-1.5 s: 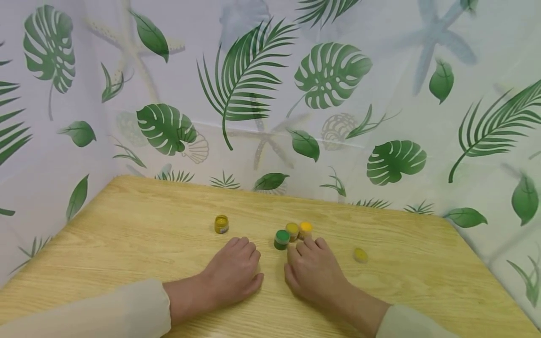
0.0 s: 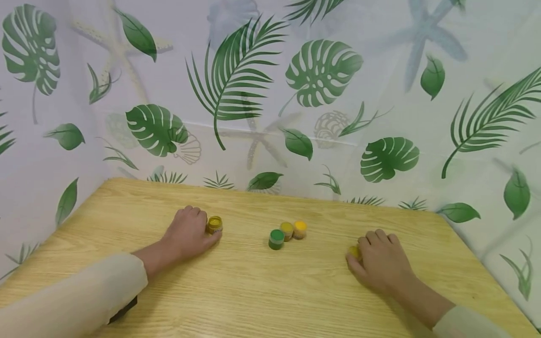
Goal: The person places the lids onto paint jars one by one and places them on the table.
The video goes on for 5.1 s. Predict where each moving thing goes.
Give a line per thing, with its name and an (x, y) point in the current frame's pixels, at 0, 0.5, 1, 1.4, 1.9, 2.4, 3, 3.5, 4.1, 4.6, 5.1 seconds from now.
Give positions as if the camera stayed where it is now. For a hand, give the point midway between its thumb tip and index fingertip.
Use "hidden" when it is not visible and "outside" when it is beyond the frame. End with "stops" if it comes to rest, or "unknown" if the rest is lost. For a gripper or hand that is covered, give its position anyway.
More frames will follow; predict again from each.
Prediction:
small jar of ochre paint: (215, 225) (216, 225) (217, 227) (223, 238) (243, 254) (260, 268) (261, 270) (264, 272) stops
ochre jar lid: (355, 252) (351, 254) (347, 255) (342, 255) (311, 260) (281, 267) (277, 268) (270, 269) stops
left hand: (224, 227) (227, 226) (230, 227) (236, 238) (252, 252) (268, 263) (267, 266) (269, 269) (270, 272) (272, 274) (274, 270)
right hand: (358, 247) (356, 249) (351, 250) (345, 251) (317, 257) (292, 261) (286, 259) (283, 262) (281, 267) (280, 269) (277, 264)

